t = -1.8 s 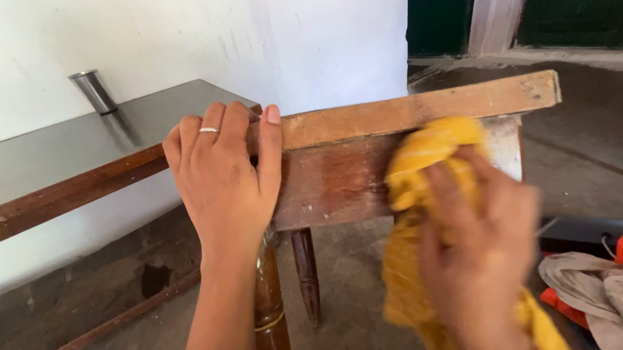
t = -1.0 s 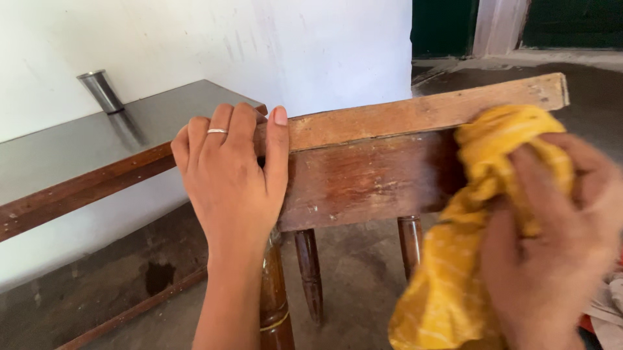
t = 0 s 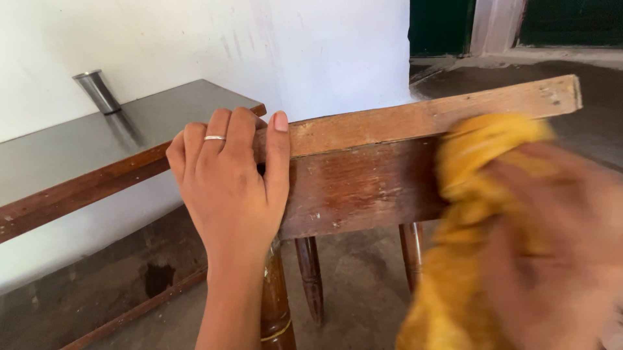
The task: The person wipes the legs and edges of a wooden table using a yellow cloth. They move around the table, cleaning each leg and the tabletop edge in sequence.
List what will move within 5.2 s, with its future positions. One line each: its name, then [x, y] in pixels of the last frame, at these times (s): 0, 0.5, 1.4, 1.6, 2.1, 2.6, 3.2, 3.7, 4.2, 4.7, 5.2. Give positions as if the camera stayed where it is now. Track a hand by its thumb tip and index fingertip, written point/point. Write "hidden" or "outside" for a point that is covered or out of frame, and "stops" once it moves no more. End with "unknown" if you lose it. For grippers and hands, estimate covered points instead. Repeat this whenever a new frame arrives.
yellow cloth: [467, 219] [441, 217] [360, 213] [440, 228] [404, 229] [366, 224] [388, 228] [409, 217] [341, 214] [302, 211] [309, 212]
small wooden stool-like table: [375, 191] [370, 189] [402, 164] [380, 193] [359, 192] [426, 165] [345, 191] [362, 187] [412, 169] [394, 172] [394, 169]
left hand: [276, 115]/[259, 127] [276, 110]/[258, 127] [281, 113]/[261, 131] [284, 115]/[263, 130] [283, 117]/[264, 129] [281, 113]/[259, 126] [263, 111]/[257, 129] [249, 112]/[241, 138] [244, 117]/[238, 145] [245, 119]/[239, 137] [235, 114]/[234, 138]
right hand: [510, 226]/[488, 171] [481, 217]/[451, 171] [395, 252]/[370, 224] [487, 224]/[454, 183] [426, 223]/[406, 195] [411, 230]/[373, 204] [429, 233]/[397, 204] [422, 207]/[406, 182] [386, 240]/[356, 208] [354, 234]/[313, 204] [349, 218]/[316, 189]

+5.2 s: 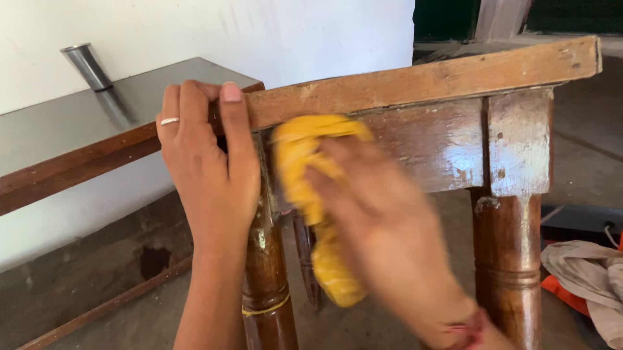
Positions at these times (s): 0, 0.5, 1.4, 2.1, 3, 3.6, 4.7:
yellow cloth: [307, 190] [284, 178] [392, 188] [308, 196] [431, 142] [407, 140] [471, 176]
small wooden stool-like table: [394, 148] [393, 154] [340, 170] [356, 172] [342, 177] [340, 168] [372, 161]
left hand: [232, 85]/[231, 113] [236, 91]/[234, 112] [233, 101]/[225, 104] [242, 110]/[231, 113] [240, 111]/[232, 113] [234, 106]/[228, 113] [301, 86]/[288, 102]
right hand: [347, 197]/[314, 166] [314, 218]/[291, 190] [412, 196]/[402, 159] [341, 215]/[320, 186] [473, 139]/[455, 83] [437, 141]/[422, 86] [517, 136]/[536, 86]

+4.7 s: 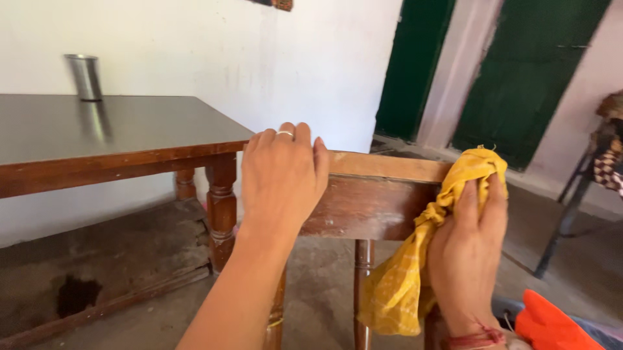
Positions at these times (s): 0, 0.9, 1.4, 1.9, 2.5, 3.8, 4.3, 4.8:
yellow cloth: [428, 233] [416, 325] [420, 315] [414, 303] [415, 300] [433, 338] [430, 336] [425, 320]
left hand: [317, 144]/[302, 153] [345, 123]/[316, 133] [346, 126]/[319, 132] [343, 128]/[314, 136] [347, 127]/[318, 129] unknown
right hand: [460, 209]/[472, 178] [416, 289]/[469, 269] [419, 286]/[486, 236] [416, 285]/[476, 232] [418, 269]/[486, 216] [427, 322]/[498, 281] [427, 309]/[500, 268] [428, 283]/[501, 244]

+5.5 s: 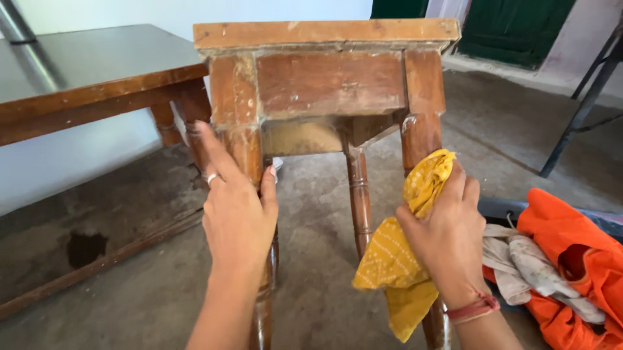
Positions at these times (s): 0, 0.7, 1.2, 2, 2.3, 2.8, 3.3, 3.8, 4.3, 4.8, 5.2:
yellow cloth: [401, 243] [394, 258] [390, 225] [393, 205] [402, 278] [393, 196] [403, 268] [394, 193] [404, 258] [407, 190] [413, 272]
left hand: [272, 171]/[197, 127] [267, 178]/[202, 118] [265, 181]/[199, 120] [263, 185]/[201, 124] [263, 183]/[199, 122] [265, 182]/[202, 122] [268, 176]/[206, 117] [268, 178]/[205, 119] [271, 176]/[208, 115] [271, 183]/[208, 121] [272, 181]/[208, 119]
right hand: [401, 211]/[456, 165] [394, 223]/[453, 174] [389, 187]/[445, 137] [388, 171]/[443, 130] [398, 236]/[439, 213] [392, 153]/[430, 127] [399, 232]/[453, 192] [392, 151]/[416, 140] [406, 235]/[450, 190] [406, 148]/[407, 144] [408, 230]/[438, 202]

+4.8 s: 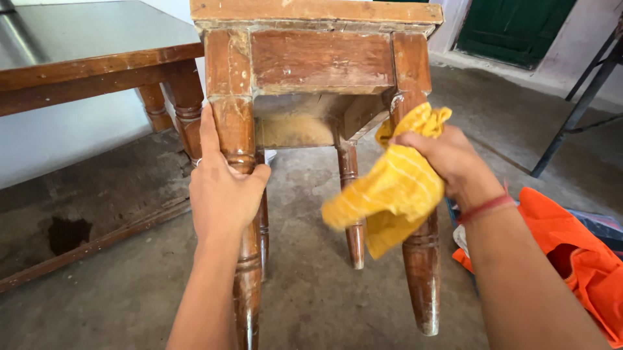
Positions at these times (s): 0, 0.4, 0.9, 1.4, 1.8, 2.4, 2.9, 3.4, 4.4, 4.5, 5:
yellow cloth: [397, 183] [400, 262] [394, 175] [392, 239] [400, 184] [393, 238] [400, 197] [398, 245] [403, 274] [403, 276] [406, 312]
right hand: [398, 140]/[398, 137] [397, 222]/[426, 195] [395, 130]/[396, 124] [389, 192]/[441, 144] [400, 134]/[403, 135] [395, 189]/[440, 137] [400, 150]/[403, 149] [396, 203]/[450, 163] [401, 232]/[402, 223] [399, 237]/[401, 228] [398, 275]/[400, 258]

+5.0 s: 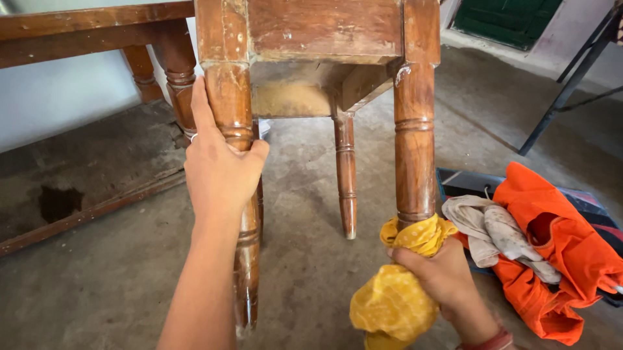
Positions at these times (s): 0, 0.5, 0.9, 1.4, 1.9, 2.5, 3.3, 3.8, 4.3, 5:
yellow cloth: [399, 287] [403, 293] [428, 289] [218, 86] [283, 154] [275, 190] [285, 156] [277, 204] [223, 163] [230, 171]
left hand: [257, 147]/[195, 83] [264, 199]/[240, 176] [263, 194]/[241, 178] [276, 215]/[248, 187] [271, 213]/[246, 184] [272, 212]/[246, 182] [273, 213]/[251, 191] [273, 209]/[249, 183] stops
right hand: [392, 252]/[395, 236] [401, 259]/[398, 247] [409, 267]/[428, 235] [240, 97]/[188, 60] [211, 106]/[202, 92] [224, 162]/[205, 146] [213, 98]/[195, 77] [216, 158]/[201, 138] [220, 167]/[206, 147] [222, 180]/[215, 165]

